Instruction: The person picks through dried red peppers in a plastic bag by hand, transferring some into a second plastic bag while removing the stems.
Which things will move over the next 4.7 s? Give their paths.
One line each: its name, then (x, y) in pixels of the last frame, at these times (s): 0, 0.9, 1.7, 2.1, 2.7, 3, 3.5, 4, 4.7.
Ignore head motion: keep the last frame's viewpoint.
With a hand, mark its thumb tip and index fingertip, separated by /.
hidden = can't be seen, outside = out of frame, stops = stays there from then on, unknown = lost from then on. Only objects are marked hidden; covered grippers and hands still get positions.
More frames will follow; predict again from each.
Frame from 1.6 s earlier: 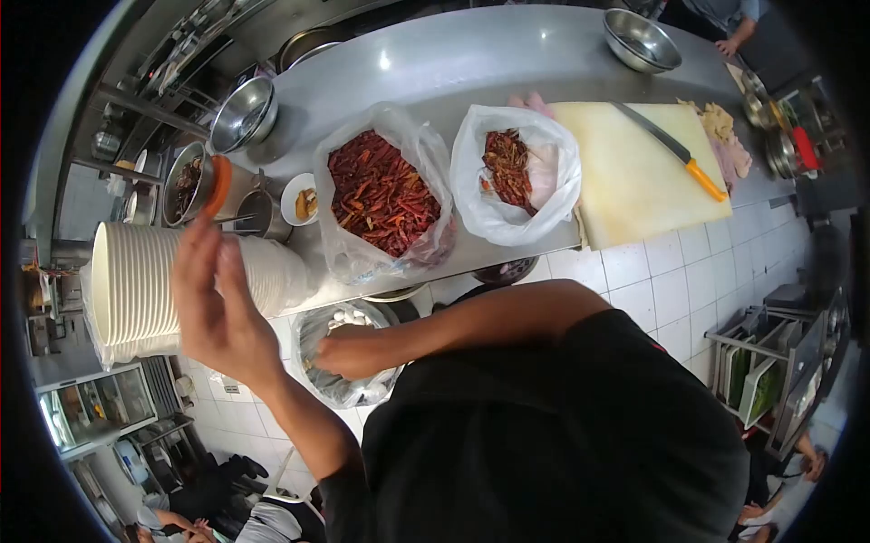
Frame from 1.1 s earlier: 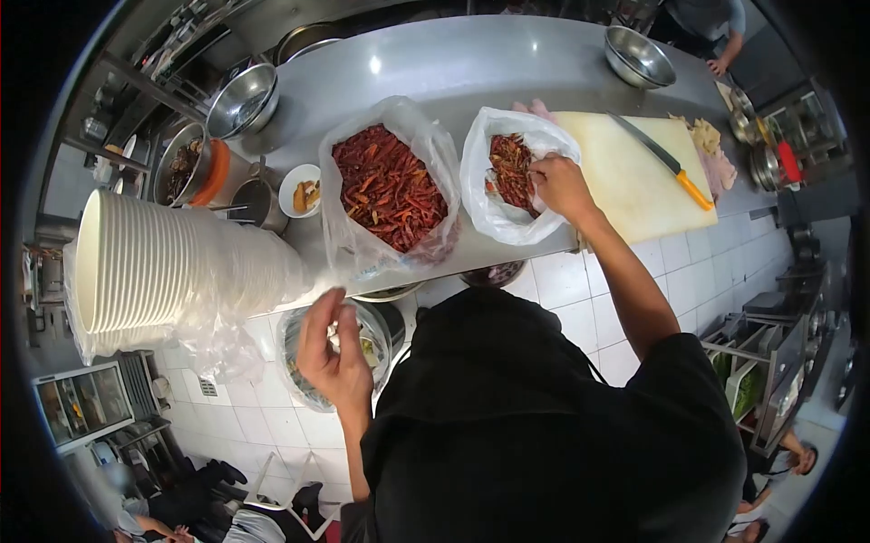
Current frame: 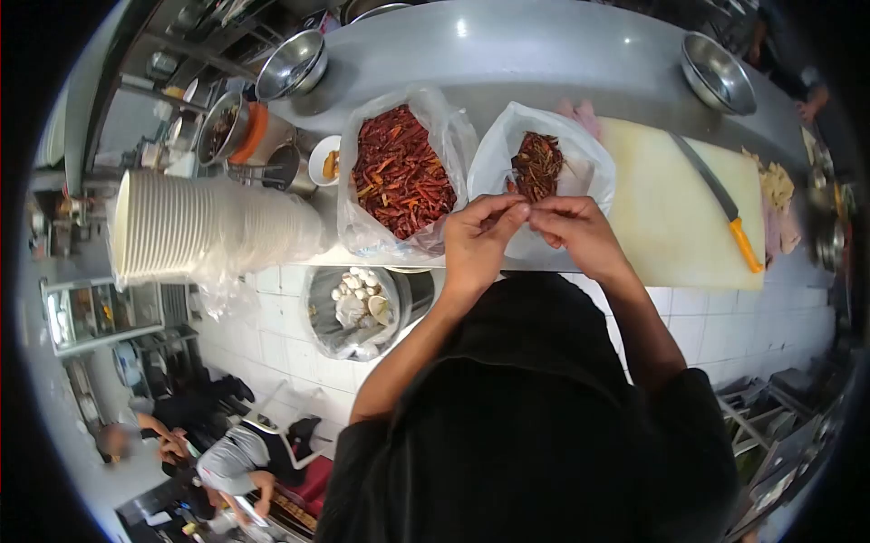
dried red pepper: (517, 197) (445, 219) hidden hidden hidden hidden hidden hidden hidden
left hand: (522, 210)/(522, 200) (469, 215)/(462, 200) (392, 176)/(379, 164) (414, 185)/(399, 171) (516, 200)/(514, 196) (424, 178)/(424, 177) (388, 196)/(380, 187) (368, 225)/(364, 213) (422, 240)/(418, 222)
right hand: (537, 216)/(527, 219) (566, 170)/(566, 159) (559, 167)/(558, 163) (549, 165)/(550, 156) (521, 216)/(517, 203) (556, 167)/(556, 166) (554, 154)/(553, 136) (421, 167)/(427, 158) (547, 208)/(555, 198)

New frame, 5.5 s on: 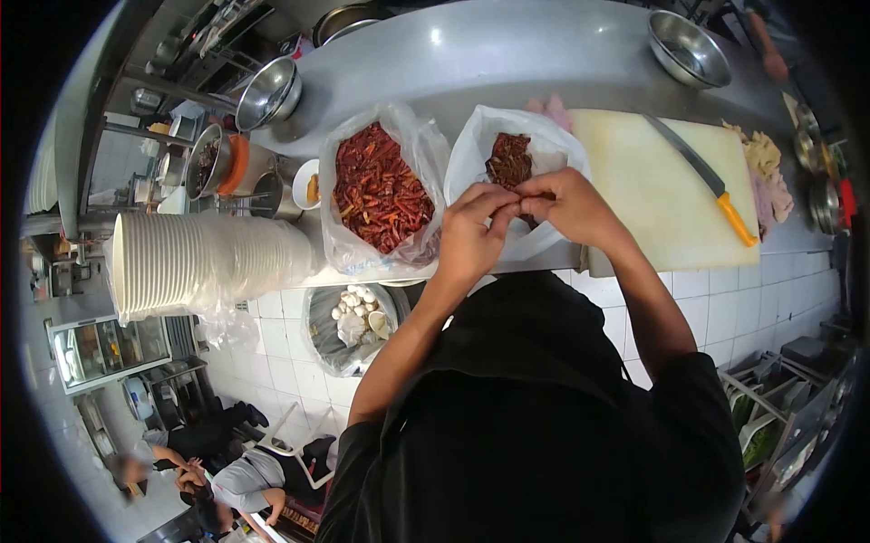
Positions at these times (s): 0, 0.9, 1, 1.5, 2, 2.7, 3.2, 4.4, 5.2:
dried red pepper: hidden hidden hidden hidden hidden (496, 199) (479, 195) hidden hidden
left hand: (513, 209)/(515, 194) (422, 209)/(422, 198) (391, 193)/(385, 181) (273, 270)/(259, 252) (326, 299)/(319, 285) (482, 225)/(474, 202) (454, 223)/(455, 214) (373, 205)/(365, 194) (458, 224)/(447, 199)
right hand: (527, 206)/(518, 199) (467, 208)/(462, 211) (468, 196)/(465, 194) (341, 324)/(340, 321) (509, 156)/(500, 148) (508, 201)/(502, 192) (495, 188)/(492, 185) (516, 151)/(502, 147) (509, 171)/(507, 167)

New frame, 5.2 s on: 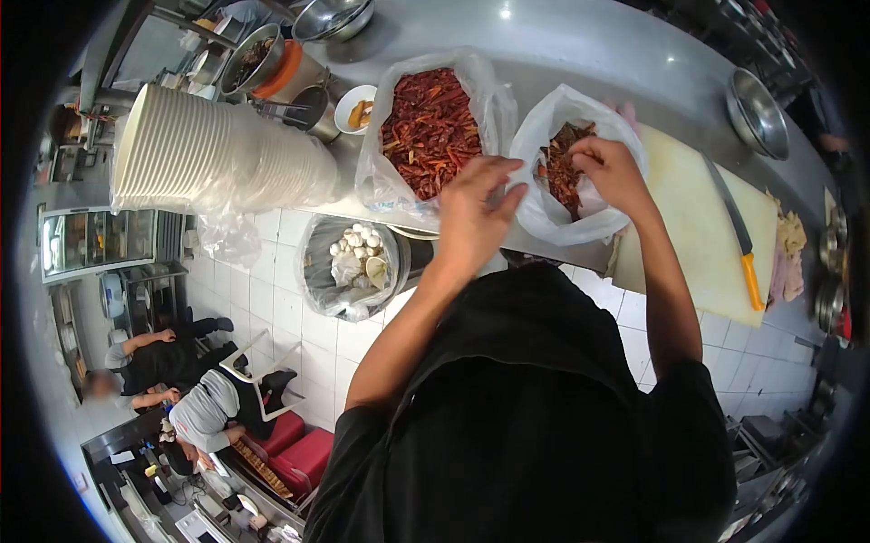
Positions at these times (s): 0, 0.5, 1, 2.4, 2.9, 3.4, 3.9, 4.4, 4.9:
dried red pepper: hidden hidden hidden (557, 192) (510, 178) hidden hidden hidden hidden
left hand: (522, 190)/(519, 162) (520, 211)/(520, 200) (485, 189)/(480, 169) (553, 209)/(551, 185) (502, 181)/(500, 173) (544, 185)/(537, 160) (522, 182)/(522, 171) (459, 158)/(446, 137) (567, 200)/(572, 170)
right hand: (575, 158)/(573, 154) (581, 197)/(584, 191) (579, 193)/(580, 182) (578, 198)/(570, 191) (575, 194)/(573, 182) (582, 188)/(579, 179) (578, 196)/(579, 192) (561, 199)/(565, 193) (574, 182)/(563, 177)

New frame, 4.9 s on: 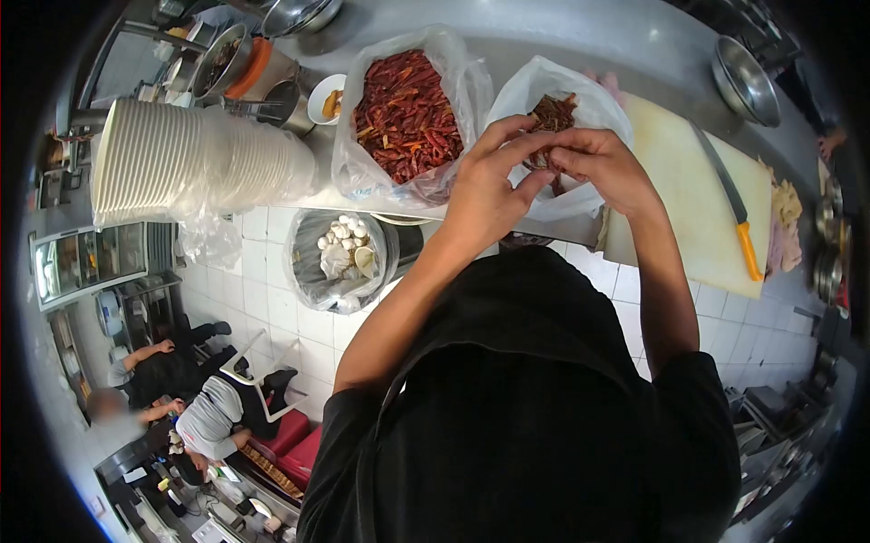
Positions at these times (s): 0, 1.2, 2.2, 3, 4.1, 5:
left hand: (546, 171)/(550, 138) (532, 177)/(535, 168) (274, 179)/(267, 159) (487, 202)/(486, 187) (534, 166)/(531, 164) (557, 166)/(558, 149)
right hand: (554, 152)/(542, 148) (557, 170)/(547, 167) (423, 223)/(422, 220) (575, 166)/(574, 162) (592, 128)/(592, 119) (571, 161)/(565, 156)

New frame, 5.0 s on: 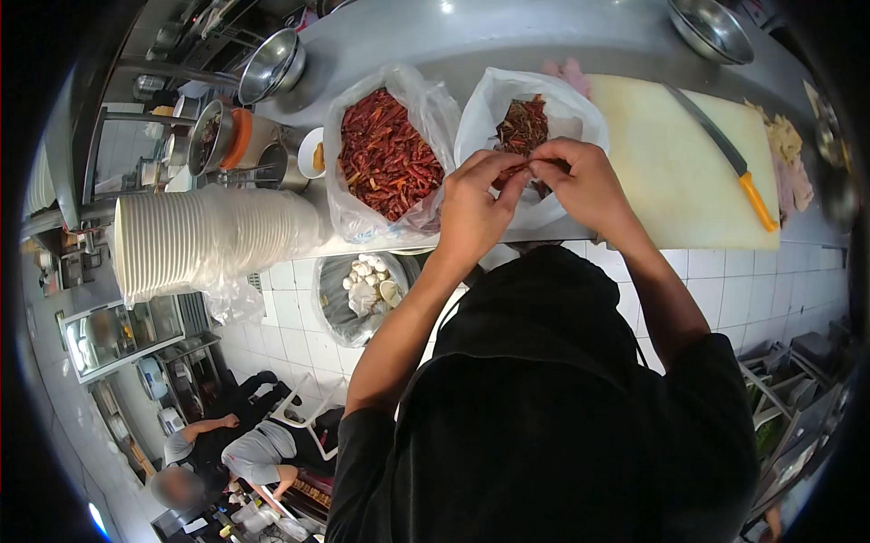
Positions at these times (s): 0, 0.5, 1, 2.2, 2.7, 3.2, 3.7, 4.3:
left hand: (525, 174)/(522, 157) (478, 175)/(481, 170) (229, 258)/(217, 251) (382, 216)/(374, 206) (501, 193)/(495, 172) (404, 173)/(401, 164) (414, 163)/(403, 149) (490, 177)/(490, 167)
right hand: (540, 165)/(535, 161) (527, 161)/(519, 159) (441, 114)/(437, 98) (520, 182)/(524, 175) (515, 187)/(508, 173) (539, 163)/(525, 159) (525, 164)/(518, 160) (513, 175)/(507, 170)

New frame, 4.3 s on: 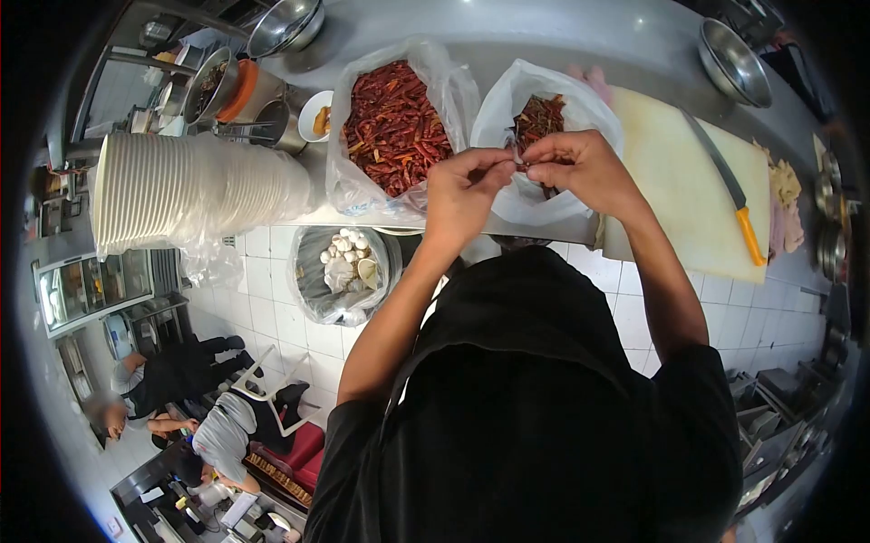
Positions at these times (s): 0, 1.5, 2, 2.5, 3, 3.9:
left hand: (509, 166)/(509, 157) (469, 170)/(461, 151) (505, 169)/(501, 156) (450, 149)/(437, 125) (519, 166)/(518, 153) (507, 185)/(503, 163)
right hand: (532, 169)/(526, 163) (539, 156)/(529, 145) (529, 154)/(523, 153) (554, 164)/(548, 160) (544, 160)/(537, 151) (548, 176)/(546, 169)

